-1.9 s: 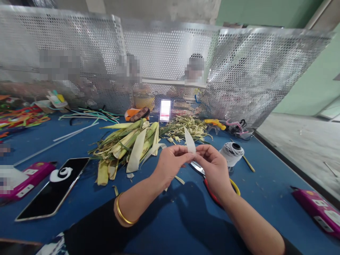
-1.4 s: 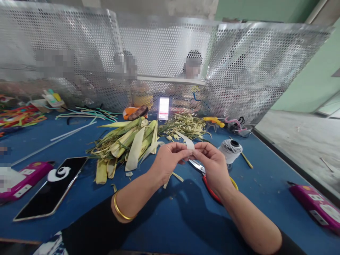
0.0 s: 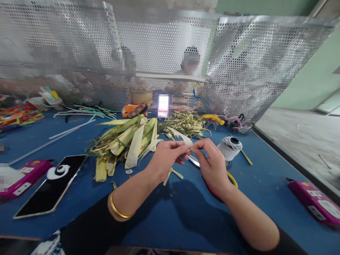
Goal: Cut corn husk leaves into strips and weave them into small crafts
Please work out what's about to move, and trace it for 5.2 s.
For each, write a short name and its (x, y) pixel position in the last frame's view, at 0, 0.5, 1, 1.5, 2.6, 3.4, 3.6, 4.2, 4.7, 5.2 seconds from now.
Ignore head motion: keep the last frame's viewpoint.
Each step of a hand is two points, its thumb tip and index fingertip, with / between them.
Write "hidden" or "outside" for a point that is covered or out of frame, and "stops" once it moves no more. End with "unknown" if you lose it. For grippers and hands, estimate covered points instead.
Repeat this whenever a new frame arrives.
pale corn husk strip: (185, 140) (186, 142) (185, 140) (187, 138) (181, 137) (186, 138) (185, 131) (184, 136) (185, 140) (187, 131)
right hand: (194, 148)/(191, 153) (193, 149)/(188, 152) (195, 147)/(193, 152) (195, 148)/(197, 145) (195, 147)/(193, 144) (196, 147)/(193, 150) (194, 148)/(193, 151) (193, 147)/(193, 150) (194, 150)/(188, 150) (194, 148)/(193, 151)

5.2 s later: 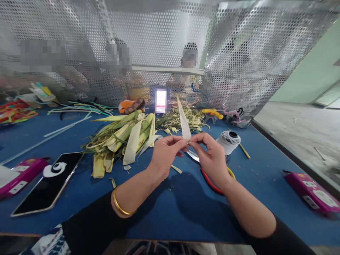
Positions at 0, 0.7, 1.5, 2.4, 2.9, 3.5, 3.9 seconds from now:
pale corn husk strip: (185, 125) (183, 124) (187, 123) (177, 132) (177, 135) (183, 145) (177, 135)

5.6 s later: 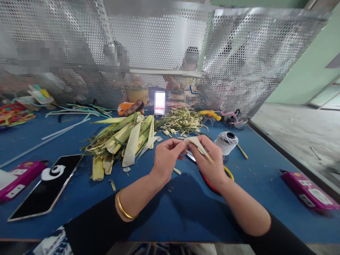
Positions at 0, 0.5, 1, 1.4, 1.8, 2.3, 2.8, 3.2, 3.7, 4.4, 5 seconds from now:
pale corn husk strip: (197, 143) (184, 136) (190, 148) (184, 135) (184, 134) (188, 137) (184, 135) stops

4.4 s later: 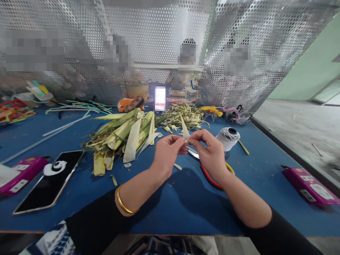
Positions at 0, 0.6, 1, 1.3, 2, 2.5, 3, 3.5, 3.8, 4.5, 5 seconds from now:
pale corn husk strip: (185, 132) (187, 131) (188, 131) (189, 131) (186, 131) (189, 132) (185, 132) (190, 133) (191, 135) (186, 133) (176, 120)
left hand: (187, 138)/(185, 141) (187, 138)/(186, 139) (188, 138)/(187, 141) (189, 139)/(188, 142) (188, 138)/(184, 140) (189, 139)/(186, 142) (187, 137)/(184, 140) (188, 139)/(187, 140) (188, 135)/(187, 140) (185, 134)/(180, 135) (174, 121)/(172, 123)
right hand: (191, 139)/(191, 142) (191, 139)/(188, 142) (192, 139)/(192, 141) (193, 138)/(193, 141) (191, 140)/(188, 143) (192, 139)/(191, 140) (190, 140)/(186, 142) (192, 139)/(192, 135) (189, 139)/(191, 143) (195, 150)/(193, 151) (223, 175)/(209, 160)

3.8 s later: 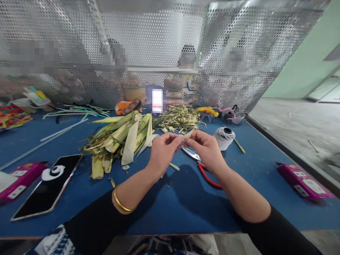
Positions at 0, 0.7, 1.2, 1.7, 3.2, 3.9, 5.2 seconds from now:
pale corn husk strip: (187, 135) (181, 134) (172, 121) (165, 127) (170, 133) (163, 129) (168, 129)
scissors with red and yellow handles: (202, 162) (202, 162) (202, 163) (198, 152) (195, 156) (201, 171) (203, 175)
left hand: (184, 136)/(183, 141) (181, 135)/(176, 137) (170, 123)/(168, 124) (165, 128)/(163, 130) (172, 134)/(169, 135) (160, 128)/(158, 127) (167, 131)/(167, 129)
right hand: (185, 140)/(187, 144) (192, 150)/(190, 152) (220, 174)/(206, 159) (188, 155)/(189, 145) (186, 159)/(186, 152) (206, 173)/(203, 169) (203, 140)/(203, 143)

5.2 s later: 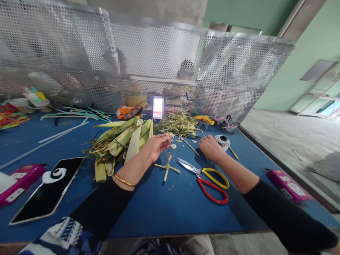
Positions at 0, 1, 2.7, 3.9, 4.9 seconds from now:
pale corn husk strip: (171, 135) (174, 150) (172, 144) (170, 143) (178, 141)
scissors with red and yellow handles: (202, 175) (202, 175) (202, 175) (212, 168) (208, 173)
left hand: (169, 137)/(169, 135) (178, 153)/(175, 153) (170, 143)/(170, 141) (170, 141)/(170, 136) (179, 140)/(178, 140)
right hand: (201, 146)/(201, 149) (173, 162)/(172, 164) (189, 162)/(189, 140) (208, 168)/(204, 167) (194, 159)/(191, 156)

